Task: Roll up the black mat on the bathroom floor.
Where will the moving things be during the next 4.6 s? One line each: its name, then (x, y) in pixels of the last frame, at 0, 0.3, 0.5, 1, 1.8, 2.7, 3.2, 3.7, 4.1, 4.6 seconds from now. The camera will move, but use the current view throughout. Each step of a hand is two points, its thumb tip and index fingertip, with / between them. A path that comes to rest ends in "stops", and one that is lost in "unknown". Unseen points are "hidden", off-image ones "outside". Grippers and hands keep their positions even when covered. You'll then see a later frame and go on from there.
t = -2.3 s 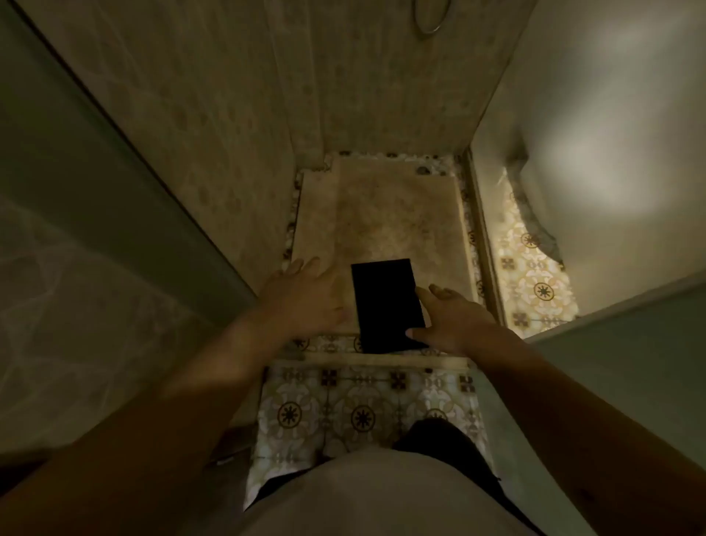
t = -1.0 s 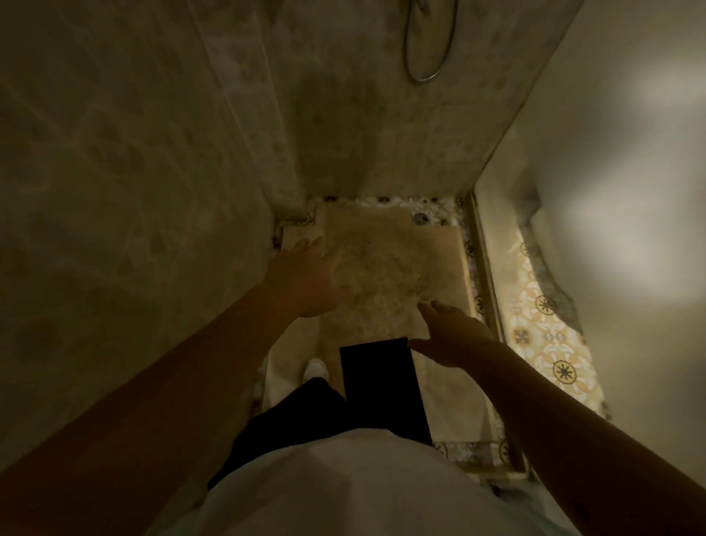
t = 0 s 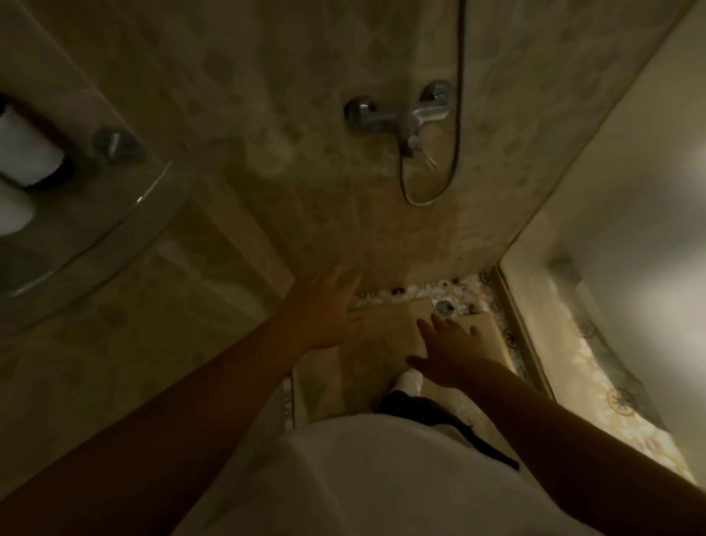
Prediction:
left hand: (368, 315)/(359, 267) (446, 249)/(443, 210) (511, 239)/(514, 209) (646, 309)/outside (544, 419)/(596, 487) (527, 502)/outside (460, 480)/(470, 497) (445, 487)/(445, 500) (452, 487)/(450, 491) (456, 467)/(455, 468)
right hand: (403, 354)/(417, 313) (455, 279)/(480, 253) (502, 279)/(532, 264) (581, 330)/(620, 366) (466, 424)/(465, 478) (446, 483)/(428, 512) (415, 477)/(408, 491) (406, 499)/(414, 508) (402, 497)/(413, 507) (409, 479)/(417, 482)

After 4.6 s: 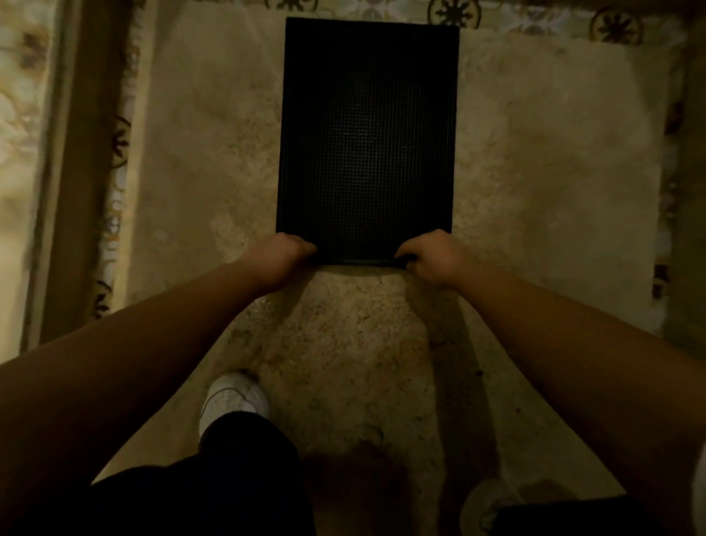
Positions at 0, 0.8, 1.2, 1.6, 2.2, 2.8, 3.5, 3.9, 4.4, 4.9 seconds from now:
black rubber mat: (368, 141) (368, 140) (370, 142) (368, 141) (368, 150) (367, 146) (368, 144) (363, 166) (363, 163) (362, 160)
left hand: (307, 260)/(310, 258) (304, 255)/(318, 243) (312, 263)/(321, 241) (308, 252)/(316, 241) (313, 254)/(316, 248) (311, 237)/(315, 231) (314, 237)/(318, 229) (311, 262)/(317, 252) (319, 251)/(320, 243) (323, 244)/(322, 235)
right hand: (411, 262)/(395, 251) (407, 258)/(415, 239) (409, 251)/(413, 241) (418, 269)/(410, 241) (408, 258)/(398, 245) (411, 241)/(409, 235) (424, 251)/(412, 225) (428, 261)/(416, 256) (417, 257)/(415, 243) (415, 257)/(415, 243)

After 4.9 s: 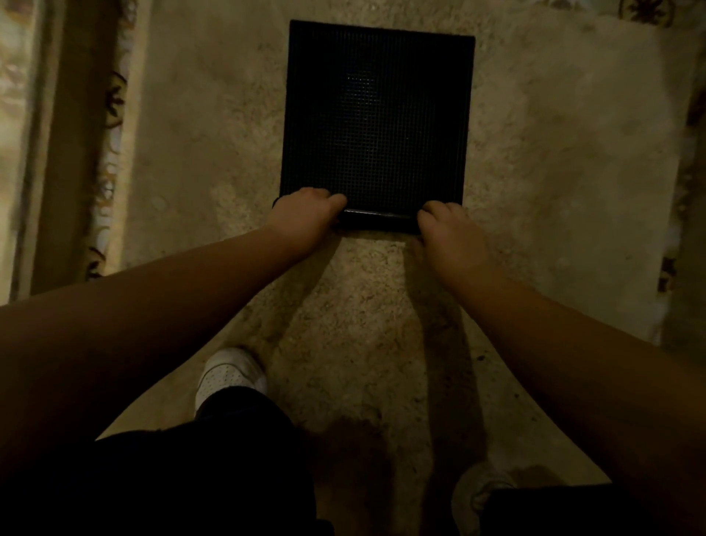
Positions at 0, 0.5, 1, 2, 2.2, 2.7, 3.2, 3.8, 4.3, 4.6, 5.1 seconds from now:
black rubber mat: (377, 129) (377, 129) (370, 156) (371, 151) (371, 150) (377, 164) (378, 161) (378, 155) (377, 155) (372, 176) (372, 168)
left hand: (329, 220)/(329, 210) (316, 221)/(334, 201) (335, 246)/(334, 223) (333, 235)/(328, 213) (321, 225)/(326, 216) (326, 237)/(328, 218) (331, 226)/(333, 202) (320, 216)/(343, 182) (323, 216)/(345, 180) (330, 243)/(333, 208) (336, 221)/(326, 200)
right hand: (424, 238)/(424, 223) (438, 230)/(428, 219) (417, 247)/(421, 227) (425, 243)/(416, 222) (425, 232)/(418, 224) (411, 248)/(407, 219) (410, 249)/(398, 219) (418, 230)/(402, 200) (419, 224)/(410, 206) (406, 244)/(402, 212) (417, 235)/(412, 195)

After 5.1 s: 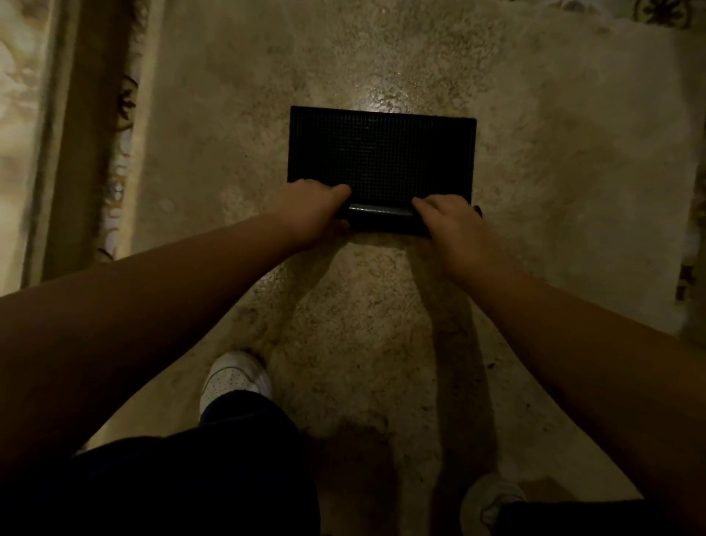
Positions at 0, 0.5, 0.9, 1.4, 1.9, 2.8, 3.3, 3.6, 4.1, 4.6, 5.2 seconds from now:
black rubber mat: (382, 171) (383, 167) (384, 192) (384, 188) (382, 188) (381, 201) (386, 214) (378, 211) (384, 197) (394, 183) (391, 174)
left hand: (344, 224)/(335, 203) (337, 213)/(338, 189) (341, 229)/(344, 203) (340, 221)/(341, 189) (335, 225)/(334, 190) (333, 225)/(338, 187) (337, 225)/(341, 192) (340, 214)/(341, 186) (321, 204)/(328, 170) (309, 197)/(320, 146) (314, 178)/(317, 144)
right hand: (426, 239)/(422, 199) (417, 221)/(420, 188) (415, 241)/(416, 208) (435, 231)/(421, 198) (424, 239)/(425, 208) (423, 249)/(425, 204) (426, 244)/(424, 207) (431, 252)/(433, 204) (443, 227)/(451, 192) (460, 217)/(459, 180) (458, 202)/(471, 178)

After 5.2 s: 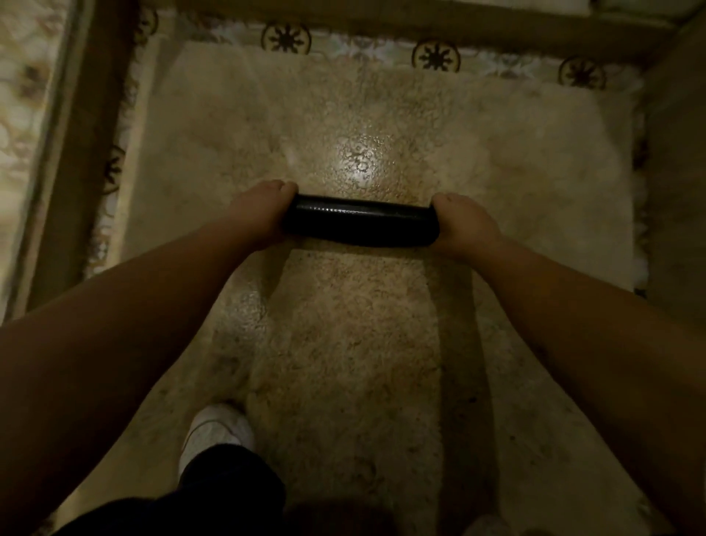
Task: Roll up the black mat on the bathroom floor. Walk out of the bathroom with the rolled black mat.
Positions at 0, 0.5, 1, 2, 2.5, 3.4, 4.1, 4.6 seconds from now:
black rubber mat: (361, 222) (336, 213) (331, 146) hidden hidden hidden hidden hidden
left hand: (290, 230)/(292, 199) (249, 208)/(249, 191) (179, 129)/(187, 99) unknown
right hand: (424, 244)/(434, 222) (419, 213)/(418, 192) (452, 148)/(451, 109) unknown

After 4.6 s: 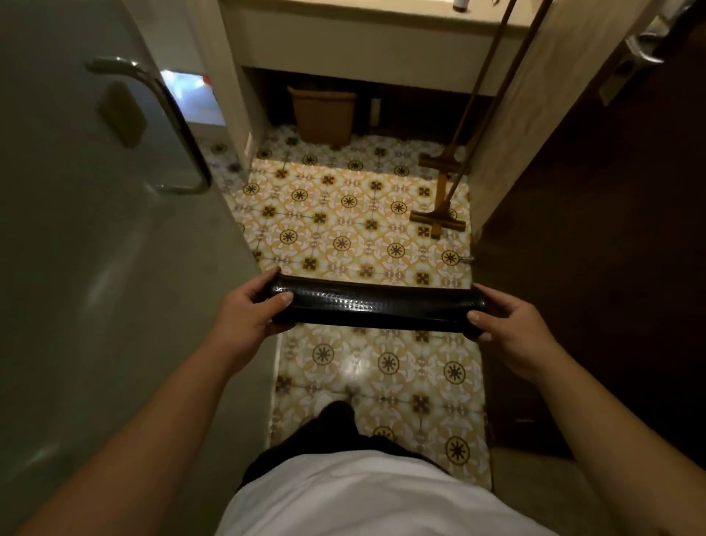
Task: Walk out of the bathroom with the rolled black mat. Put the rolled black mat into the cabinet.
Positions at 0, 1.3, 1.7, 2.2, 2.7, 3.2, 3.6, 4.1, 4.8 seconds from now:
black rubber mat: (376, 306) (316, 99) (264, 71) (201, 65) (131, 51) (77, 26) (84, 5) (111, 0) (174, 92)
left hand: (287, 297)/(280, 270) (266, 107)/(253, 104) (218, 83)/(204, 83) (164, 77)/(148, 82) (95, 68)/(80, 76) (23, 28)/(11, 29) outside outside (150, 88)/(151, 83)
right hand: (467, 317)/(470, 286) (363, 85)/(357, 77) (305, 53)/(298, 45) (230, 45)/(220, 45) (157, 29)/(149, 28) (118, 17)/(114, 13) (125, 2)/(130, 4) (145, 3)/(156, 3) (197, 98)/(200, 94)

